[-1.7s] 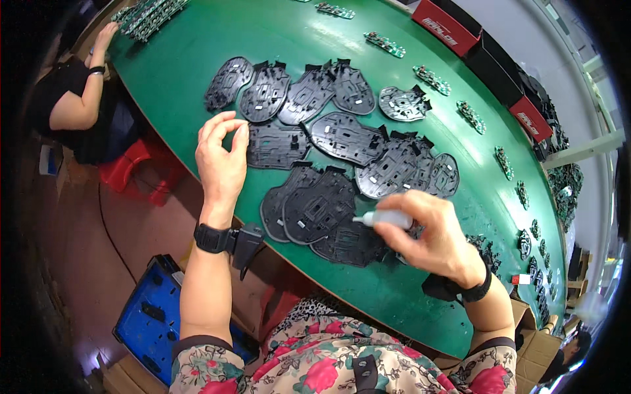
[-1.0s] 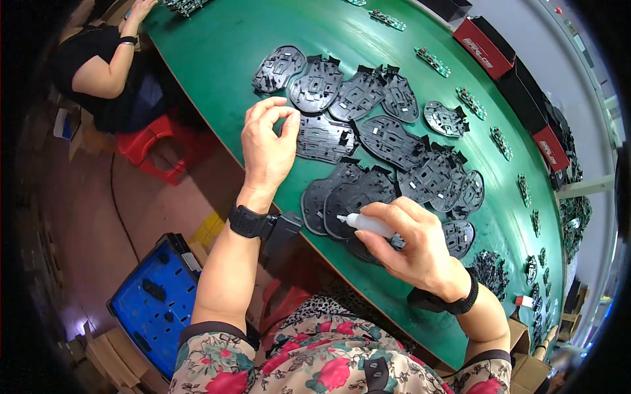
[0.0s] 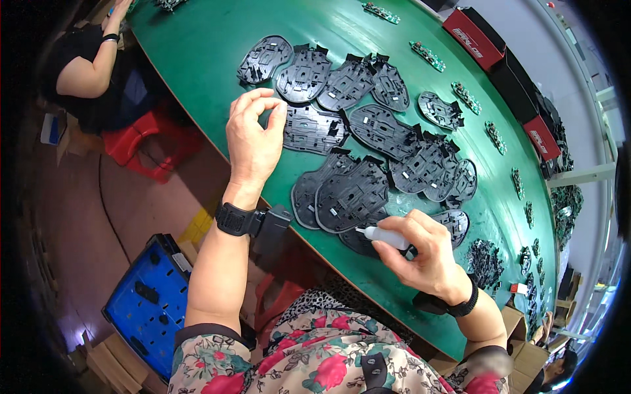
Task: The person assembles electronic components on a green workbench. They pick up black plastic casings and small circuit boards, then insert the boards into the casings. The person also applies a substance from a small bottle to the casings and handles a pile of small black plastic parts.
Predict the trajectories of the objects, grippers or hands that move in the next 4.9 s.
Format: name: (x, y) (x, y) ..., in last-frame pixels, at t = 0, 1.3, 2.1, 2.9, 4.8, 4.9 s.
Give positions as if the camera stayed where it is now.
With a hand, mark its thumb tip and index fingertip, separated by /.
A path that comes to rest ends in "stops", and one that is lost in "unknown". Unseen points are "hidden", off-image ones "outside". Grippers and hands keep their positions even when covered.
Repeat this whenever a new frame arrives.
small white squeeze bottle: (386, 236) (401, 94) (399, 69) (326, 56) (278, 83) (278, 86)
left hand: (282, 106)/(278, 105) (278, 110)/(276, 109) (277, 109)/(275, 108) (258, 104)/(257, 90) (232, 83)/(243, 82) (233, 84)/(244, 83)
right hand: (380, 245)/(385, 227) (390, 101)/(395, 98) (386, 74)/(391, 72) (318, 63)/(325, 59) (278, 97)/(288, 88) (277, 99)/(286, 90)

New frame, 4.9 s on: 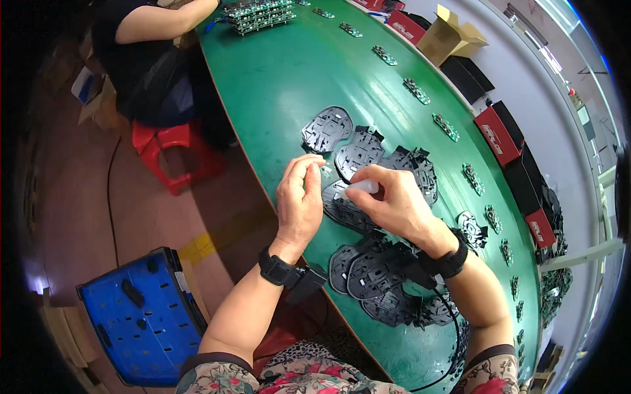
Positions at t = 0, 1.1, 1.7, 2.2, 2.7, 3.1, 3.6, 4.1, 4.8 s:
small white squeeze bottle: (363, 187) (480, 230) (518, 284) (490, 369) (480, 360) stops
black plastic mouse casing: (472, 230) (472, 230) (472, 230) (472, 230) (468, 234) (468, 236) (481, 252) (488, 263) (506, 275)
left hand: (315, 163)/(321, 162) (295, 160)/(303, 159) (295, 155)/(301, 153) (430, 206)/(434, 192) (473, 230)/(482, 231) (475, 234)/(481, 224) (483, 239)/(472, 223) (488, 251)/(484, 232) (488, 301)/(488, 296)
right hand: (354, 193)/(359, 184) (478, 230)/(479, 228) (524, 293)/(522, 284) (488, 376)/(496, 365) (477, 359)/(485, 358) (475, 370)/(485, 368) (473, 331)/(477, 328) (458, 308)/(457, 306) (492, 302)/(494, 299)

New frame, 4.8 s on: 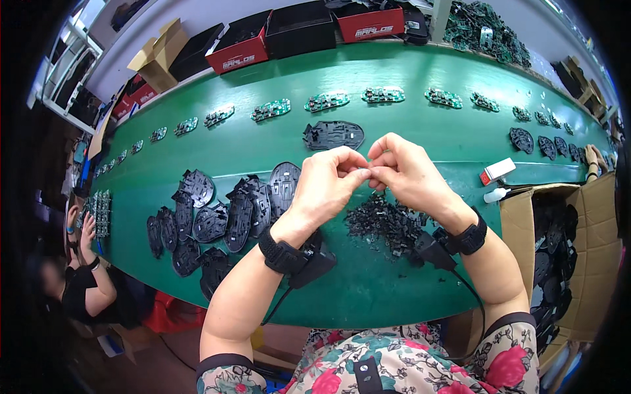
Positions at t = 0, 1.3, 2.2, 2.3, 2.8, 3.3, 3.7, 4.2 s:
black plastic mouse casing: (284, 185) (284, 185) (284, 185) (284, 185) (277, 184) (296, 169) (302, 142) (297, 143)
left hand: (367, 173)/(365, 167) (341, 124)/(339, 122) (267, 166)/(260, 161) (269, 172)/(259, 162) (281, 182)/(263, 154) (300, 186)/(290, 136) (298, 155)/(310, 111) (285, 160)/(280, 128)
right hand: (371, 168)/(372, 161) (362, 129)/(368, 126) (386, 181)/(390, 177) (384, 183)/(388, 181) (363, 124)/(366, 124) (352, 123)/(358, 120) stops

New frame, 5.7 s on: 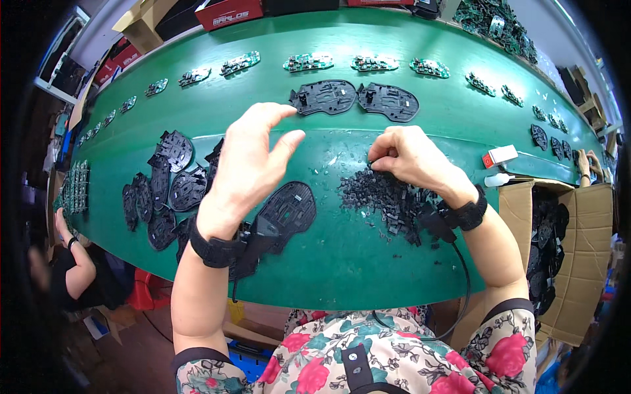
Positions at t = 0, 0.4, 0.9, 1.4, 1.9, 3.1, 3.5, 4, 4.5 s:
black plastic mouse casing: (286, 214) (286, 214) (286, 214) (286, 214) (286, 214) (286, 214) (286, 214) (275, 210) (277, 168)
left hand: (296, 134)/(292, 110) (325, 152)/(321, 132) (343, 133)/(344, 139) (333, 88)/(329, 88) (334, 88)/(327, 83) (330, 79)/(320, 76) (265, 219)/(258, 198) (264, 244)/(259, 229) (252, 186)/(252, 181)
right hand: (378, 165)/(376, 157) (369, 155)/(369, 154) (353, 138)/(356, 130) (361, 79)/(364, 76) (373, 86)/(374, 85) (432, 153)/(432, 147) (419, 154)/(420, 151) (398, 106)/(398, 106) (357, 89)/(358, 88)

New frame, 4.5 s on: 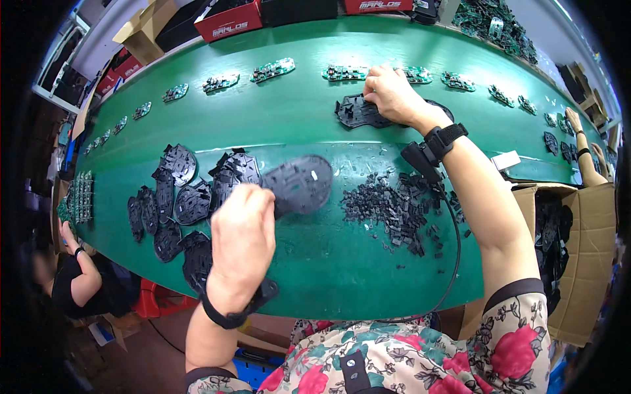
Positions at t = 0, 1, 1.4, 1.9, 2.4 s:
black plastic mouse casing: (295, 186) (306, 110) stops
left hand: (269, 203)/(268, 198) (289, 117)/(292, 112) (337, 193)/(338, 187) (335, 186)/(334, 180) (338, 162)/(333, 157)
right hand: (369, 99)/(370, 98) (378, 95)/(374, 96) (389, 111)/(389, 110) (370, 173)/(374, 168) (351, 160)/(354, 159)

